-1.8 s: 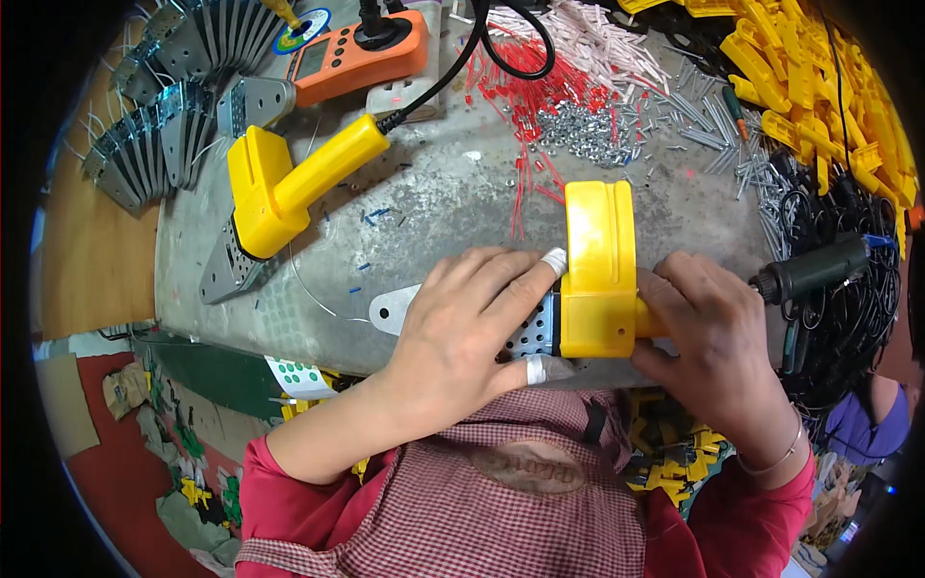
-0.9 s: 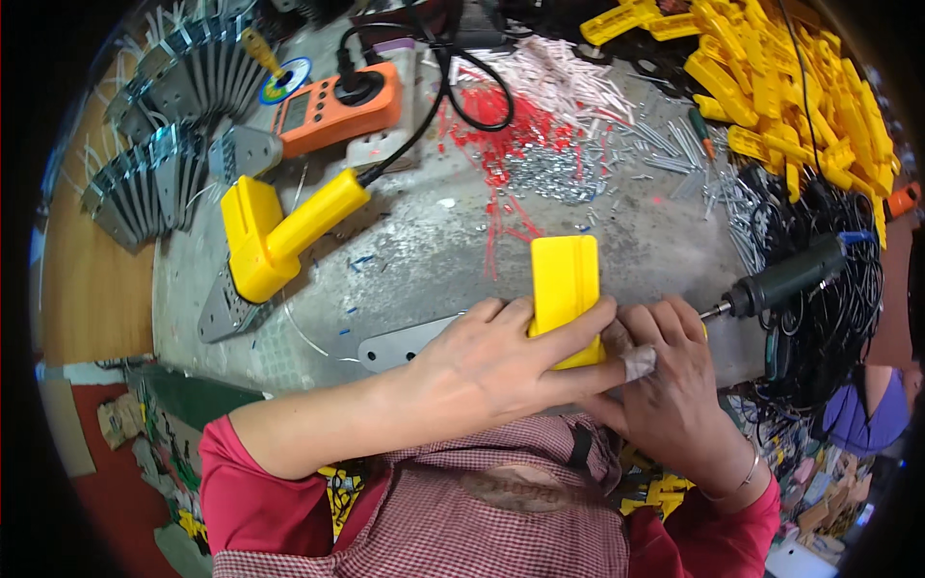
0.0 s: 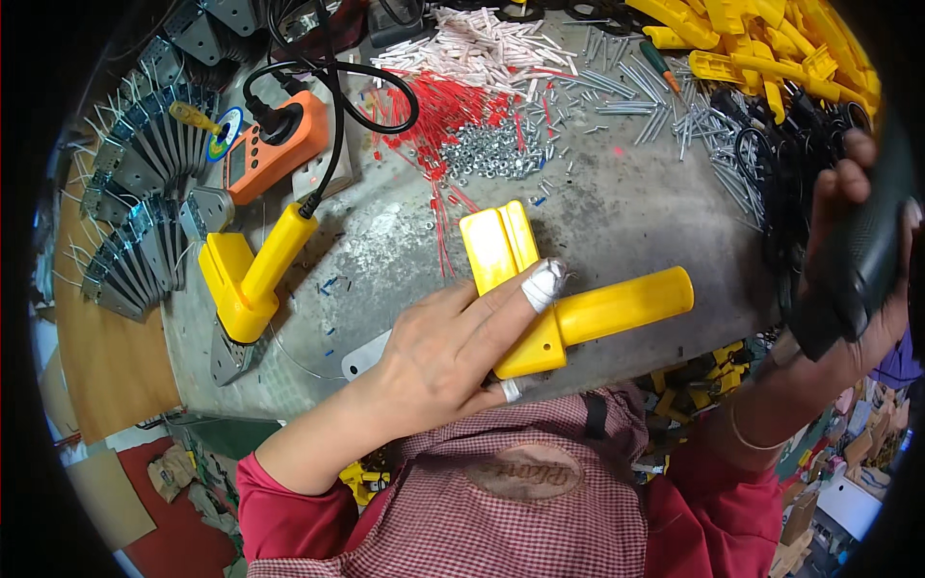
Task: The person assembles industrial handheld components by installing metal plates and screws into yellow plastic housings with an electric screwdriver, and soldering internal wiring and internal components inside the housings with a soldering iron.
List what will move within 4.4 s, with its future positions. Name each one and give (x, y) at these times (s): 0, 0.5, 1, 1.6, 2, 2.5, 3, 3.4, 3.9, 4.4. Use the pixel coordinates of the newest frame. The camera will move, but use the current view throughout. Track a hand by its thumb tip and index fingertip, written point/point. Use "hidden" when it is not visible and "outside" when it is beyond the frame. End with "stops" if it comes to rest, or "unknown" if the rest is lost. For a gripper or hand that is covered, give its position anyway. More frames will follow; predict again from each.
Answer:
yellow housing half with metal plate: (529, 321) (531, 321) (530, 319) (511, 328) (511, 328) (516, 329) (521, 332) (517, 341) (512, 350) (512, 350)
dark green electric screwdriver: (860, 253) (778, 255) (738, 262) (729, 258) (735, 259) (724, 265) (727, 264) (735, 284) (759, 351) (729, 364)
left hand: (512, 382)/(546, 273) (525, 380)/(551, 269) (521, 379)/(551, 280) (428, 254)/(426, 238) (436, 314)/(428, 295) (463, 354)/(453, 338) (460, 346)/(456, 329) (455, 357)/(451, 343) (539, 206)/(533, 199) (432, 364)/(424, 353)

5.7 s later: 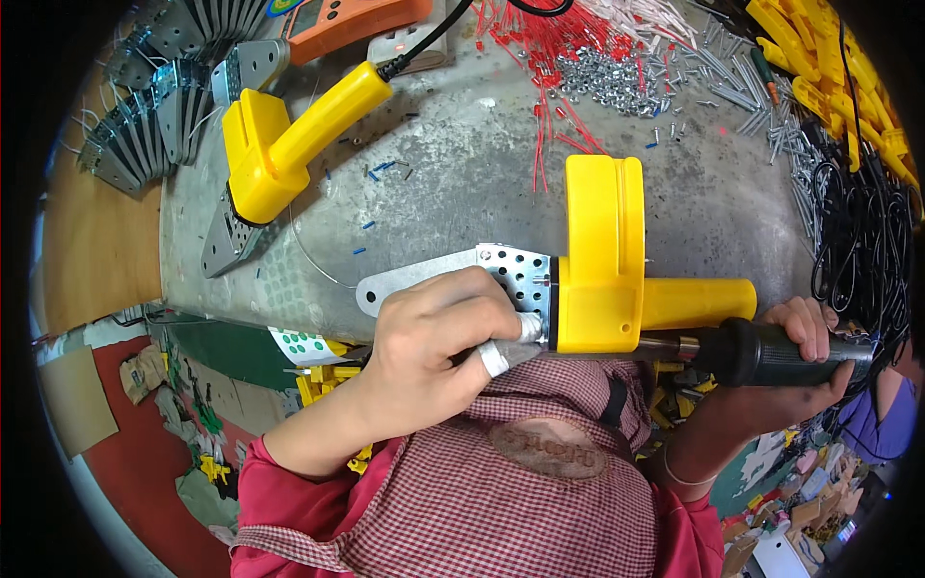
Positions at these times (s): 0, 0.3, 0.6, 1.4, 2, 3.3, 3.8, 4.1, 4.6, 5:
yellow housing half with metal plate: (596, 296) (595, 292) (597, 286) (528, 223) (528, 223) (528, 223) (534, 255) (553, 187) (529, 196) (445, 228)
assembled yellow tool with cord: (266, 173) (266, 173) (266, 173) (266, 173) (266, 173) (342, 385) (349, 457) hidden hidden hidden
dark green electric screwdriver: (783, 355) (780, 362) (839, 323) (844, 254) (839, 239) stops
left hand: (518, 348)/(519, 329) (509, 353)/(525, 338) (524, 367)/(524, 290) (263, 342)/(248, 336) (328, 355)/(317, 337) (375, 363)/(359, 324) (382, 438)/(379, 432) (357, 429)/(371, 407) (474, 246)/(464, 141) (397, 278)/(378, 177)
right hand: (849, 368)/(835, 321) (847, 368)/(836, 332) (883, 323)/(866, 272) (793, 174)/(789, 175) (321, 342)/(320, 337) unknown

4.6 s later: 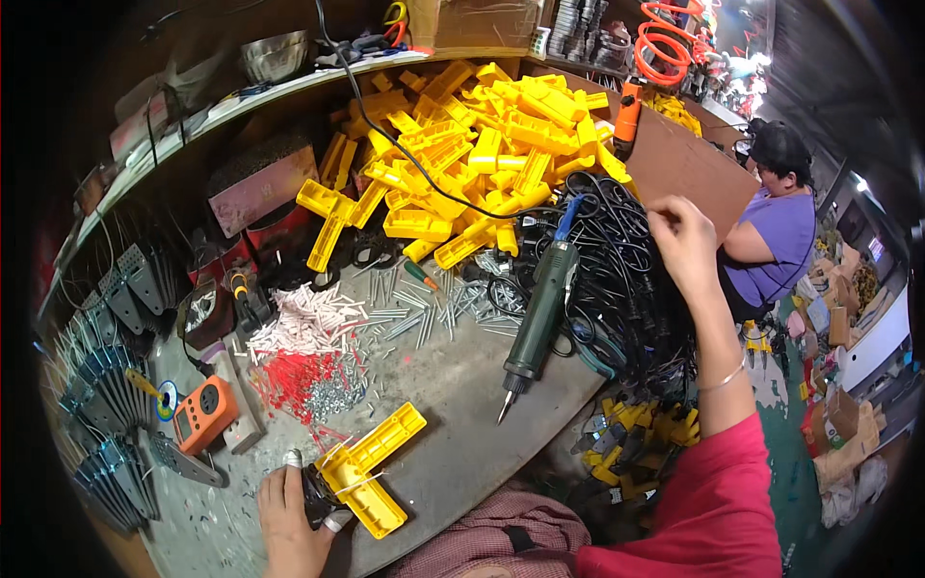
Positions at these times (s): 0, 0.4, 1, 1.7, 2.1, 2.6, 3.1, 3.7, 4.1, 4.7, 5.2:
yellow housing half with metal plate: (350, 474) (322, 515) (311, 512) stops
black power cord: hidden (588, 191) (436, 325) (437, 396) (437, 363) (435, 366) (414, 383) (413, 380) (414, 380) (411, 383) (419, 381)
small bunch of white sleeves: hidden hidden hidden hidden hidden (302, 317) (293, 449) (285, 450) stops
white insulating sleeve: hidden hidden hidden hidden hidden hidden hidden (313, 453) (333, 461) (340, 467) (343, 476)
left hand: (341, 516)/(294, 469) (319, 552)/(271, 504) (465, 560)/(422, 476) (403, 540)/(391, 514) (278, 382)/(290, 359) (281, 331)/(295, 314) (269, 460)/(272, 433) (306, 460)/(301, 446) (334, 476)/(326, 449) (328, 471)/(327, 458) (332, 481)/(331, 468)
right hand: (645, 219)/(646, 213) (601, 196)/(607, 182) (411, 362)/(403, 359) (440, 522)/(413, 500) (416, 437)/(417, 444) (404, 461)/(411, 445) (382, 469)/(391, 468) (361, 462)/(363, 462) (362, 466)/(369, 470) (370, 472)/(368, 475) (372, 481)/(380, 483)

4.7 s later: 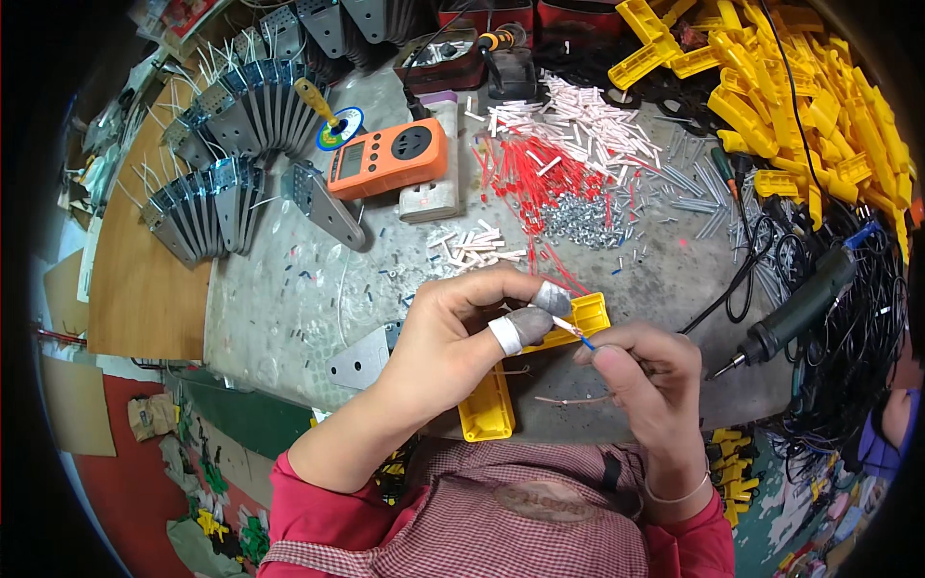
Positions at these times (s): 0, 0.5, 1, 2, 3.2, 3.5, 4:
black power cord: (726, 293) (728, 296) (711, 308) (698, 305) (723, 303) stops
white insulating sleeve: (565, 325) (560, 338) (580, 393) hidden hidden hidden hidden
left hand: (546, 322)/(553, 302) (541, 336)/(548, 318) (575, 410)/(582, 391) (559, 398)/(588, 385) (563, 320)/(540, 249) (559, 338)/(539, 250) (563, 342)/(524, 255)
right hand: (597, 355)/(585, 354) (586, 364)/(585, 368) (588, 421)/(612, 401) (592, 422)/(604, 412) (599, 346)/(612, 341) (598, 348)/(615, 349) (588, 357)/(609, 365)

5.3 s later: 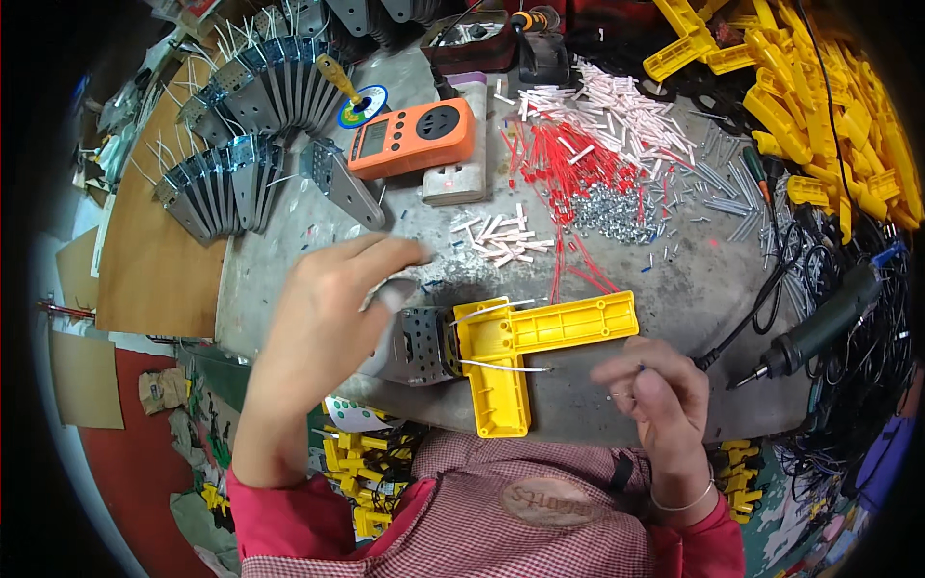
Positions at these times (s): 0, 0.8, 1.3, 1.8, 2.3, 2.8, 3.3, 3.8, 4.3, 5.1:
black power cord: (752, 315) (751, 305) (731, 317) (688, 329) (678, 334) (692, 330) (692, 331) (694, 328) (696, 323) (711, 317)
red wired indicator light: hidden hidden (611, 306) (577, 332) (547, 354) (520, 372) hidden hidden hidden hidden
left hand: (392, 300)/(420, 261) (524, 219)/(569, 187) (563, 332)/(559, 269) (475, 355)/(501, 295) (492, 355)/(512, 268) (501, 377)/(508, 284) (500, 379)/(495, 293) (504, 377)/(493, 286) (513, 367)/(481, 274) (496, 359)/(453, 275)
right hand: (642, 380)/(606, 384) (646, 396)/(634, 387) (581, 332)/(588, 317) (551, 377)/(553, 352) (559, 389)/(535, 356) (546, 381)/(544, 369) (587, 370)/(594, 340) (572, 362)/(583, 357) (553, 358)/(551, 338) (588, 352)/(583, 343)

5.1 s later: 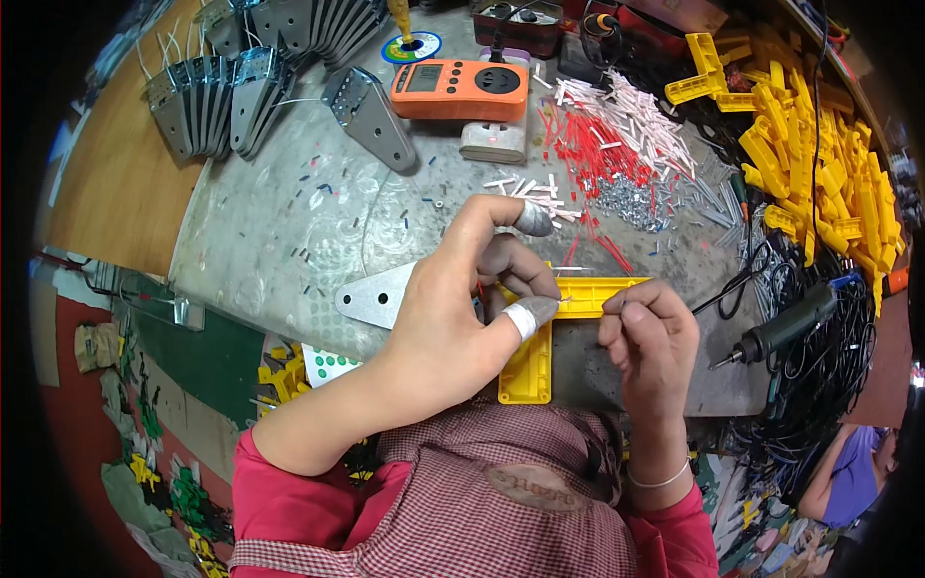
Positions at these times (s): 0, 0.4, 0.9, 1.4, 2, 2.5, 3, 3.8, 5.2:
black power cord: (728, 290) (731, 293) (727, 293) (722, 292) (711, 290) (705, 288) (709, 288) (717, 290) (725, 270)
left hand: (545, 307)/(520, 215) (550, 310)/(525, 225) (560, 317)/(538, 240) (555, 310)/(534, 233) (550, 323)/(548, 223) (552, 324)/(576, 245) (550, 327)/(582, 261) (527, 333)/(540, 207) (542, 275)/(615, 189)
right hand: (619, 313)/(614, 305) (615, 309)/(606, 305) (593, 313)/(598, 297) (597, 300)/(585, 290) (588, 316)/(585, 316) (581, 335)/(590, 316) (581, 342)/(581, 330) (572, 359)/(584, 354) (601, 293)/(601, 281)

